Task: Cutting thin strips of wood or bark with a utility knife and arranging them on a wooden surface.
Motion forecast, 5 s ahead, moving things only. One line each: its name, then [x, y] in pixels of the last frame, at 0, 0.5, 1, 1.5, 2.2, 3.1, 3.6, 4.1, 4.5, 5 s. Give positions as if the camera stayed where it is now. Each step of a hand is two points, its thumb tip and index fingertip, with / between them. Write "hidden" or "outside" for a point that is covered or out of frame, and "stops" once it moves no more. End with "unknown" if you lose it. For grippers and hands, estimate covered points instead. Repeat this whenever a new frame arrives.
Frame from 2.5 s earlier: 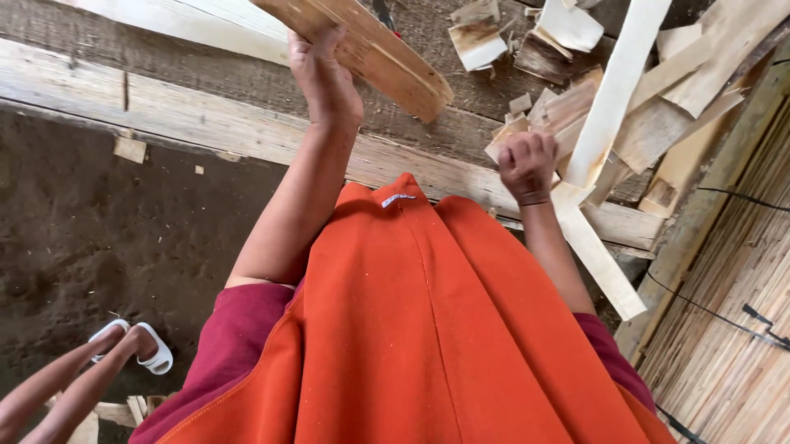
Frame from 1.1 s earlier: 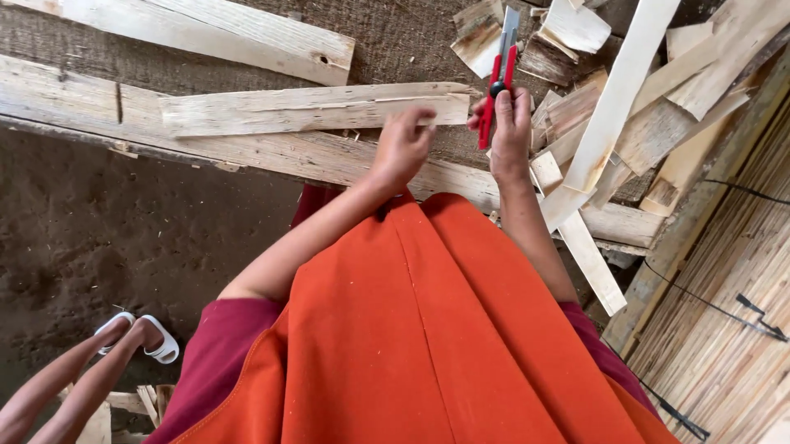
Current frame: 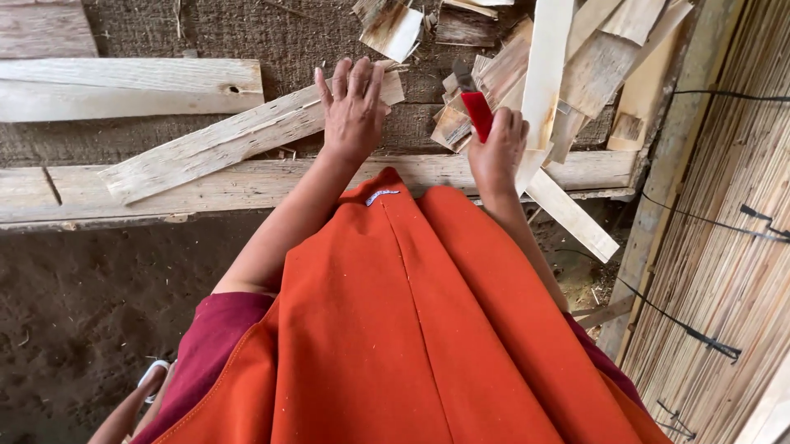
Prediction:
red utility knife: [475, 109] [536, 137] [579, 155] [664, 148] [646, 157] [441, 106] [378, 114] [402, 89] [379, 87] [371, 79]
long narrow tan wood slat: [578, 32] [578, 32] [512, 102] [535, 84] [542, 73] [409, 78] [353, 64] [362, 75] [359, 67] [358, 65]
medium pale wood strip: [565, 212] [563, 196] [582, 211] [664, 178] [656, 95] stops
short tan wood offcut: hidden hidden [516, 175] [563, 161] [585, 134] [568, 128] stops
left hand: [379, 107]/[379, 63] [476, 144]/[481, 134] [487, 164]/[507, 151] [535, 147]/[540, 135] [508, 121]/[512, 117] [372, 123]/[351, 63] [350, 107]/[346, 57] [377, 113]/[357, 55] [379, 109]/[357, 54] [378, 107]/[358, 52]
right hand: [481, 133]/[494, 120] [521, 144]/[535, 151] [535, 166]/[548, 167] [595, 145]/[610, 144] [587, 157]/[631, 151] [419, 120]/[424, 95] [379, 137]/[388, 100] [402, 106]/[410, 81] [381, 107]/[389, 61] [378, 106]/[382, 59]

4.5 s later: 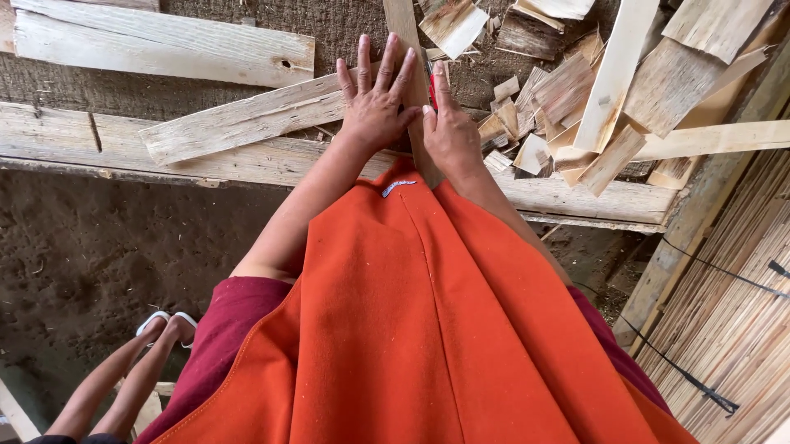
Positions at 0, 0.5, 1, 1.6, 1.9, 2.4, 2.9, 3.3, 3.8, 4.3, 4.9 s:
red utility knife: [433, 91] [429, 88] [431, 92] [437, 122] [446, 107] [430, 103] [428, 93] [427, 86] [434, 110] [442, 133] [440, 139]
long narrow tan wood slat: [411, 64] [411, 61] [412, 66] [412, 66] [411, 71] [410, 63] [407, 51] [401, 51] [407, 58] stops
right hand: [427, 108]/[444, 64] [425, 107]/[438, 61] [428, 106]/[442, 59] [433, 150]/[449, 107] [441, 121]/[456, 73] [428, 122]/[440, 72] [435, 146]/[439, 101] [425, 102]/[433, 52] [428, 147]/[441, 98] [437, 144]/[446, 101] [437, 152]/[447, 109]

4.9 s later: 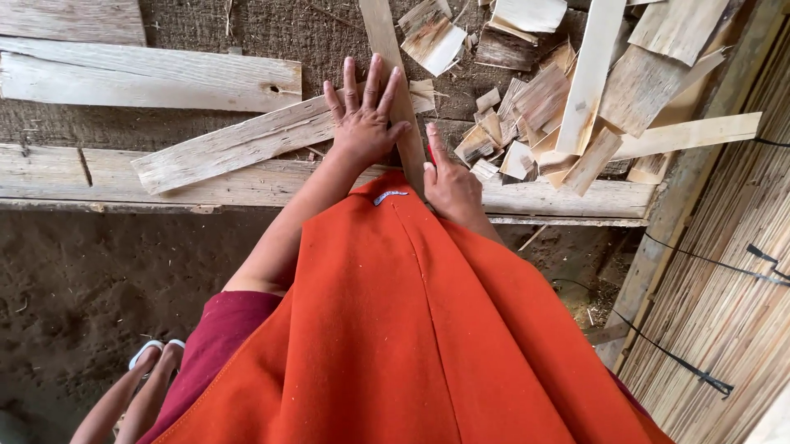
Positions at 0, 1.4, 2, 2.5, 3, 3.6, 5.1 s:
red utility knife: [430, 153] hidden hidden hidden [427, 146] [425, 149] [446, 142]
right hand: [427, 165]/[434, 124] [425, 165]/[435, 124] [426, 167]/[434, 125] [417, 166]/[425, 127] [425, 160]/[430, 118] [420, 162]/[430, 120] [446, 152]/[455, 113]

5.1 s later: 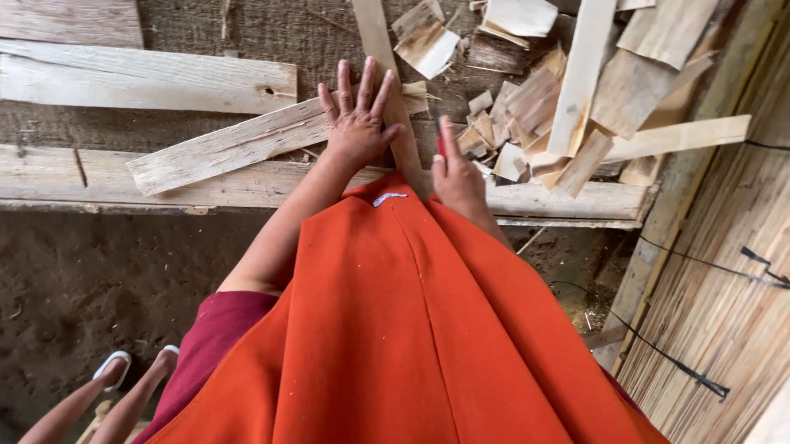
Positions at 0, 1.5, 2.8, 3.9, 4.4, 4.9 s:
cracked wide wood strip: [275, 133] [265, 137] [255, 144] [255, 111] outside [32, 123]
red utility knife: [441, 143] hidden [461, 174] stops
long narrow tan wood slat: [386, 79] [386, 69] [412, 63] stops
left hand: [404, 127]/[391, 72] [405, 124]/[392, 72] [366, 133]/[364, 139] [251, 117]/[236, 94] [103, 141]/[79, 124] [60, 135]/[0, 115]
right hand: [441, 153]/[450, 115] [413, 91]/[412, 100] [391, 113]/[377, 112] [332, 165]/[324, 154] [150, 178]/[126, 141] [151, 163]/[124, 127]

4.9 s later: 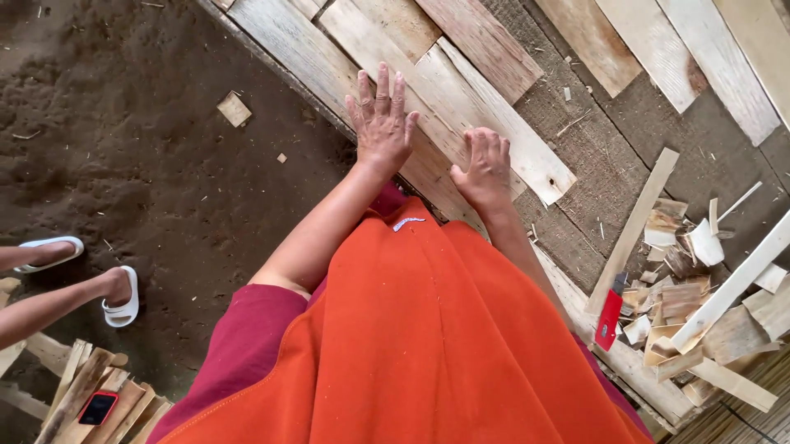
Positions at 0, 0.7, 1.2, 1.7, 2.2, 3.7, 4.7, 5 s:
cracked wide wood strip: [413, 92] [406, 96] [413, 98] [410, 104] [473, 116] [410, 96] [407, 84] [404, 80]
left hand: [418, 110]/[399, 73] [412, 109]/[391, 72] [394, 94]/[361, 67] [419, 123]/[388, 119] [466, 115]/[494, 98] [419, 95]/[413, 47] [401, 49]/[394, 5] [398, 46]/[388, 3]
right hand: [452, 168]/[467, 139] [449, 165]/[456, 138] [452, 167]/[462, 133] [452, 182]/[459, 151] [503, 144]/[520, 95] [447, 153]/[462, 120] [424, 64]/[432, 41] [413, 52]/[426, 28]

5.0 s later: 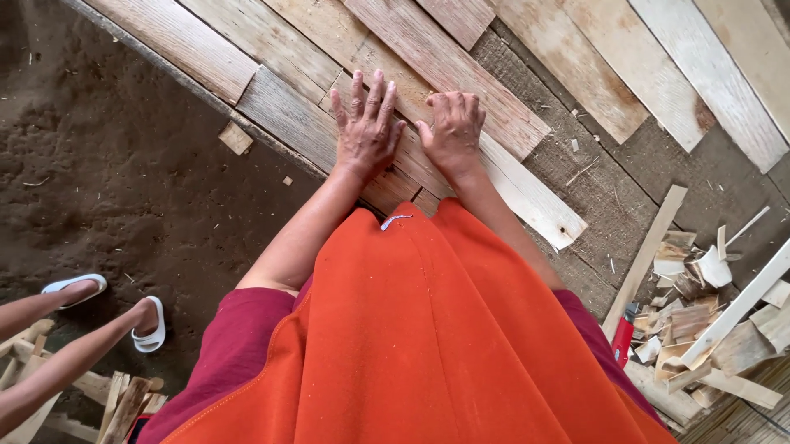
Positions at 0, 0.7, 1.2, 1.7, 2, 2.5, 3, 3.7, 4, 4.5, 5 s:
left hand: [404, 122]/[392, 82] [405, 121]/[397, 84] [405, 120]/[398, 85] [406, 122]/[403, 87] [406, 118]/[403, 84] [427, 131]/[435, 107] [430, 128]/[438, 106] [442, 124]/[434, 90] [440, 125]/[434, 90] [438, 123]/[436, 85] [435, 113]/[436, 88]
right hand: [419, 124]/[431, 103] [410, 127]/[430, 99] [410, 124]/[426, 95] [411, 127]/[425, 93] [449, 116]/[454, 95] [440, 149]/[446, 128] [449, 136]/[458, 117] [449, 93]/[472, 70] [449, 92]/[471, 67] [455, 94]/[471, 67] [462, 94]/[478, 69]

